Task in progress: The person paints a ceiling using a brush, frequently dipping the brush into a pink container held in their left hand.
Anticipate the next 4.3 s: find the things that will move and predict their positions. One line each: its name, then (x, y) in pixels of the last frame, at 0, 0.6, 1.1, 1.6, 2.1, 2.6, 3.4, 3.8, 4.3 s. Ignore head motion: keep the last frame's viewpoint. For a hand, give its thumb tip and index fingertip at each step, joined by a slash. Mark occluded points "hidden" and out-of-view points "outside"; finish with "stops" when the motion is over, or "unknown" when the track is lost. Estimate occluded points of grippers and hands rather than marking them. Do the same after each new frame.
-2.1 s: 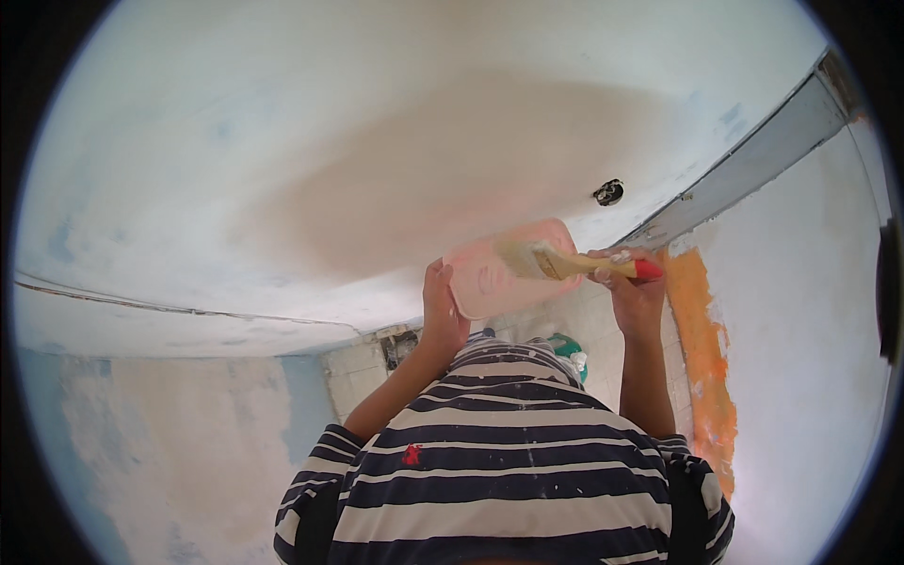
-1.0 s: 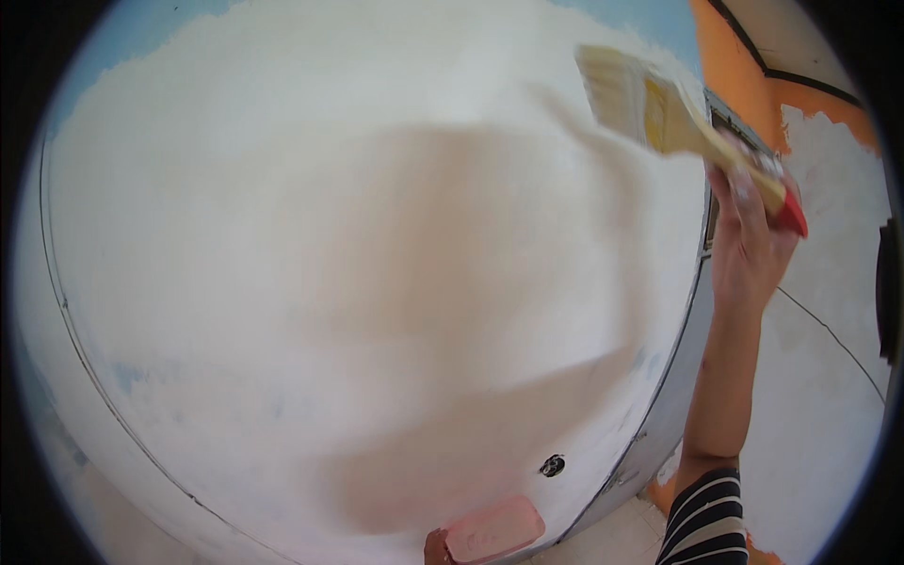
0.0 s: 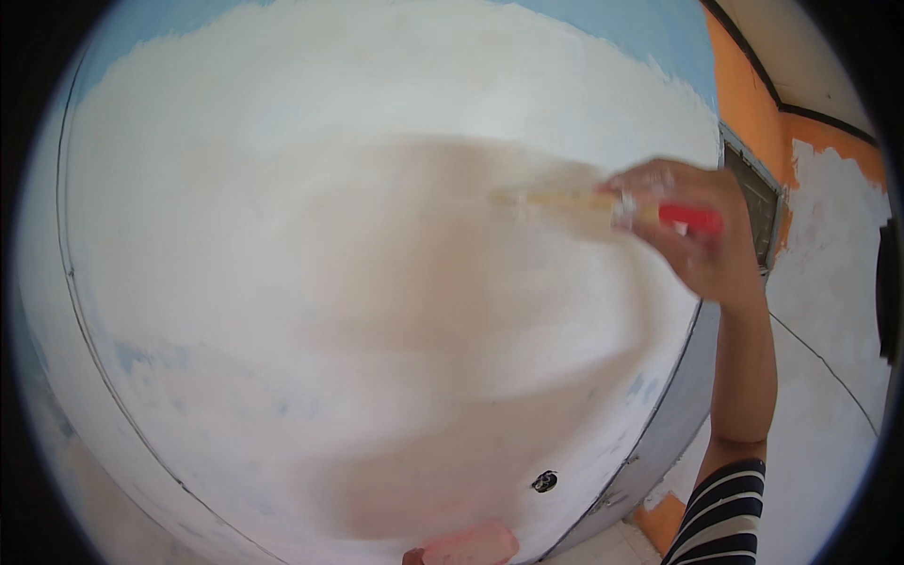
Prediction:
wooden paintbrush with red-tipped handle: (593, 206) (595, 17) (574, 223) (575, 103) (586, 157) (547, 337) (601, 156) (556, 185) (526, 322)
pink plastic paint container: (469, 547) (454, 549) (458, 552) (459, 553) (459, 553) (452, 559) (451, 554) (451, 558) (417, 549)
left hand: (428, 557)/(434, 550) (423, 559)/(428, 550) (409, 560)/(418, 553) unknown
right hand: (626, 219)/(626, 195) (617, 27)/(620, 18) (608, 228)/(601, 199) (603, 148)/(597, 125) (620, 144)/(618, 133) (566, 381)/(559, 348) (632, 191)/(625, 177) (602, 184)/(586, 167) (557, 352)/(549, 348)

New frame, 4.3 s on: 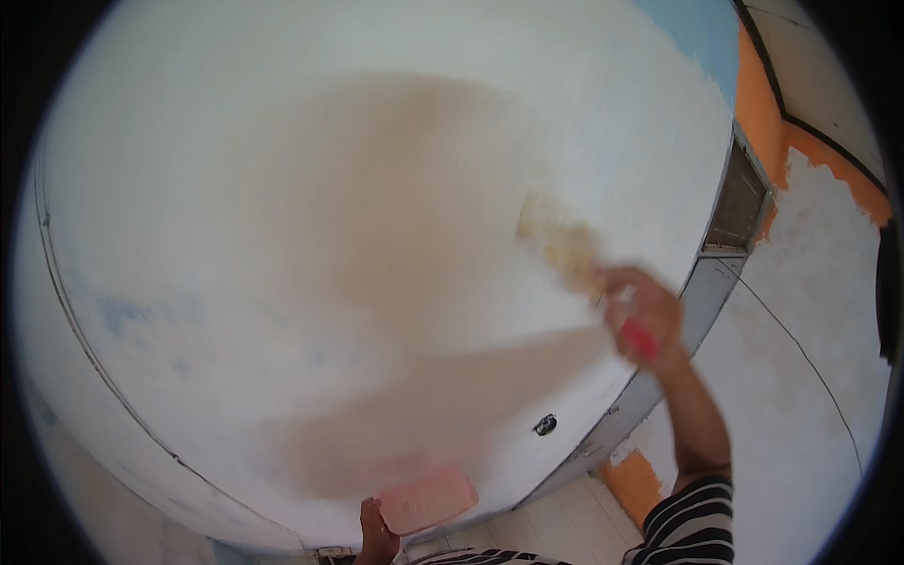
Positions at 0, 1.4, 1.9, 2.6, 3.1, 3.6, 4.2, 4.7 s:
wooden paintbrush with red-tipped handle: (582, 268) (393, 514) (398, 512) (428, 499) (476, 487) (578, 417) (507, 479) (508, 476)
pink plastic paint container: (427, 501) (406, 512) (390, 498) (399, 512) (409, 509) (441, 500) (464, 484) (469, 488)
left hand: (380, 499)/(392, 492) (363, 518)/(352, 494) (347, 513)/(339, 498) (355, 523)/(347, 505) (367, 519)/(362, 505) (396, 507)/(396, 497) (418, 493)/(411, 482) (425, 497)/(414, 485)
right hand: (608, 299)/(605, 295) (404, 522)/(399, 505) (416, 504)/(433, 495) (446, 491)/(460, 491) (505, 475)/(516, 468) (608, 421)/(592, 421) (524, 478)/(534, 476) (513, 481)/(529, 481)

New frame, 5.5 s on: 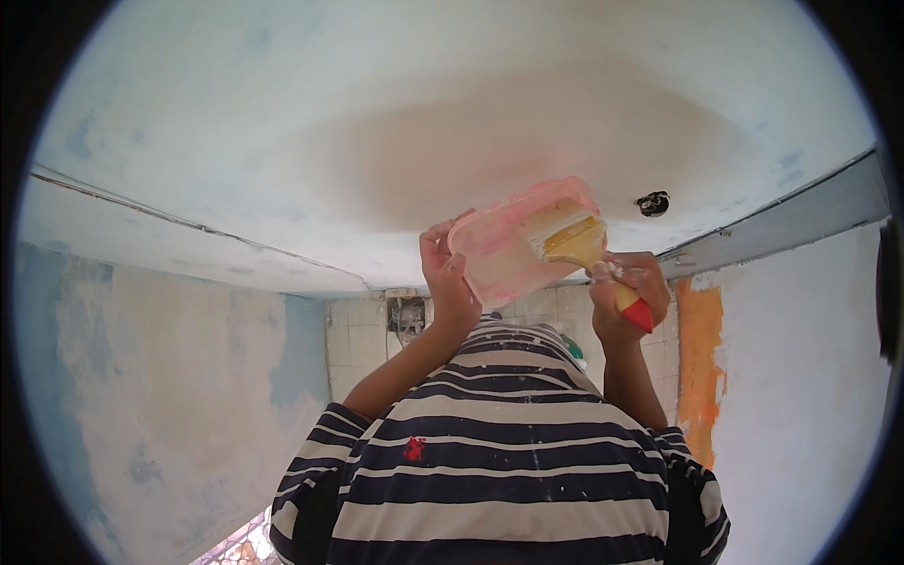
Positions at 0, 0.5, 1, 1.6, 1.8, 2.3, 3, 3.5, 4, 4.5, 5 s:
wooden paintbrush with red-tipped handle: (585, 249) (559, 254) (655, 193) (781, 184) (841, 150) hidden hidden hidden hidden hidden hidden
pink plastic paint container: (523, 242) (505, 244) (514, 254) (516, 276) (513, 262) (503, 263) (489, 266) (480, 262) (478, 265) (476, 266) (474, 275)
left hand: (465, 256)/(453, 224) (441, 252)/(439, 233) (442, 251)/(467, 236) (459, 270)/(488, 252) (457, 265)/(478, 245) (453, 263)/(469, 244) (444, 301)/(452, 267) (443, 296)/(447, 263) (436, 297)/(446, 265) (444, 308)/(442, 273) (443, 311)/(445, 274)
right hand: (591, 271)/(610, 271) (575, 269)/(589, 257) (682, 231)/(669, 212) (803, 213)/(805, 199) unknown

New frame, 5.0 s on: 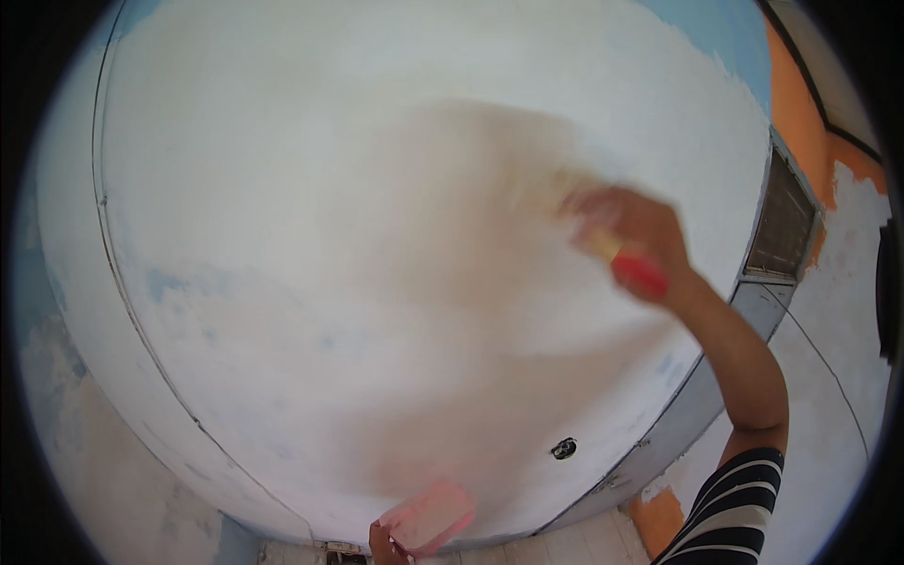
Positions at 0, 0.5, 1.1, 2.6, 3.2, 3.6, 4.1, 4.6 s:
wooden paintbrush with red-tipped handle: (582, 223) (675, 4) outside (405, 519) (397, 510) (421, 512) (492, 467) (555, 14)
pink plastic paint container: (427, 517) (436, 512) (422, 508) (390, 513) (380, 518) (397, 507) (405, 511) (400, 513)
left hand: (402, 540)/(402, 517) (407, 539)/(404, 514) (394, 526)/(393, 506) (349, 510)/(348, 486) (344, 512)/(347, 491) (355, 499)/(359, 485) (363, 500)/(366, 492) (354, 499)/(360, 492)
right hand: (602, 234)/(591, 221) outside outside (418, 526)/(410, 516) (405, 517)/(399, 509) (437, 531)/(437, 523) (509, 499)/(530, 490) outside

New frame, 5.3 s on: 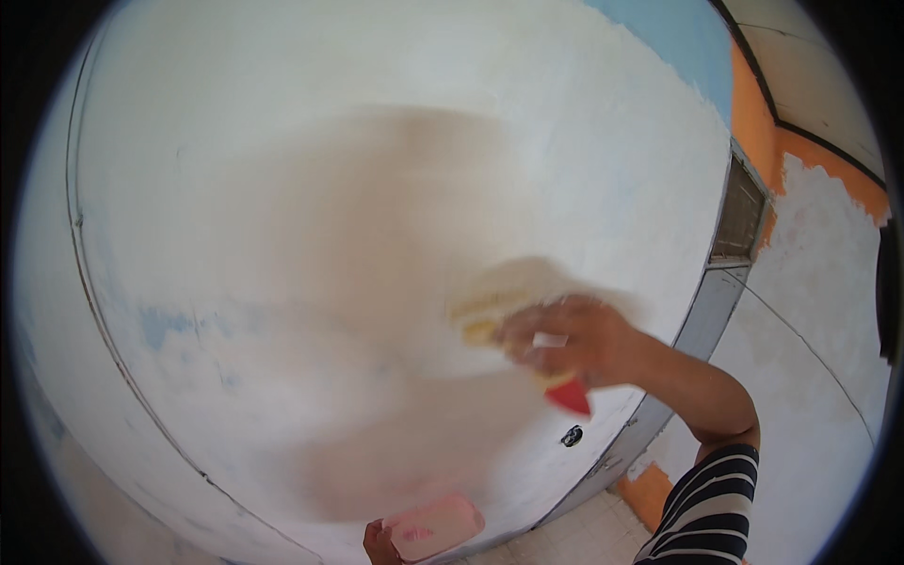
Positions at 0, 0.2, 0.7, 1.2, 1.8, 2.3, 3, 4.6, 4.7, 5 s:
wooden paintbrush with red-tipped handle: (511, 339) (581, 135) (516, 294) (596, 24) (616, 13) (536, 129) (514, 254) (509, 486) (511, 487) (523, 484)
pink plastic paint container: (434, 527) (437, 531) (412, 526) (424, 530) (414, 538) (426, 535) (417, 536) (439, 532) (442, 533) (455, 529)
left hand: (384, 525)/(392, 519) (390, 529)/(394, 521) (365, 531)/(371, 525) (378, 534)/(386, 527) (366, 541)/(373, 535) (376, 536)/(379, 531) (366, 542)/(374, 530) (397, 541)/(395, 536) (396, 543)/(395, 537) (412, 542)/(405, 530)
right hand: (540, 335)/(520, 333) (601, 141)/(589, 120) (537, 322)/(518, 311) (618, 38)/(611, 30) (632, 25)/(628, 22) (546, 126)/(541, 104) (532, 277)/(523, 269) (496, 493)/(496, 482) (500, 494)/(498, 485) (531, 488)/(532, 475)

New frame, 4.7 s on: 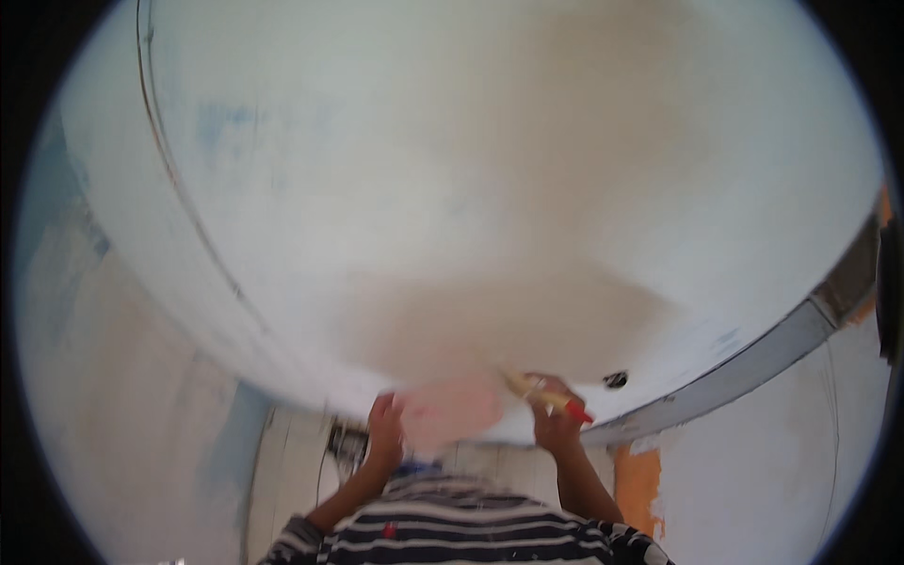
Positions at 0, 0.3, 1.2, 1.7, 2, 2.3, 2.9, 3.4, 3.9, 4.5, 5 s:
wooden paintbrush with red-tipped handle: (541, 393) (553, 395) (508, 416) (508, 427) (542, 421) (555, 383) (604, 338) hidden hidden hidden (565, 16)
pink plastic paint container: (451, 410) (466, 411) (496, 404) (498, 409) (493, 412) (481, 410) (472, 415) (465, 400) (452, 402) (433, 405) (434, 409)
left hand: (402, 402)/(404, 396) (418, 407)/(418, 392) (451, 406)/(446, 385) (451, 413)/(446, 394) (446, 416)/(443, 399) (436, 413)/(437, 397) (427, 410)/(427, 399) (419, 391)/(429, 387) (404, 391)/(413, 384) (387, 402)/(397, 391) (390, 404)/(397, 391)
right hand: (527, 395)/(529, 384) (558, 403)/(566, 390) (513, 431)/(509, 419) (513, 443)/(508, 431) (541, 430)/(544, 418) (575, 386)/(580, 371) (625, 352)/(640, 338) unknown

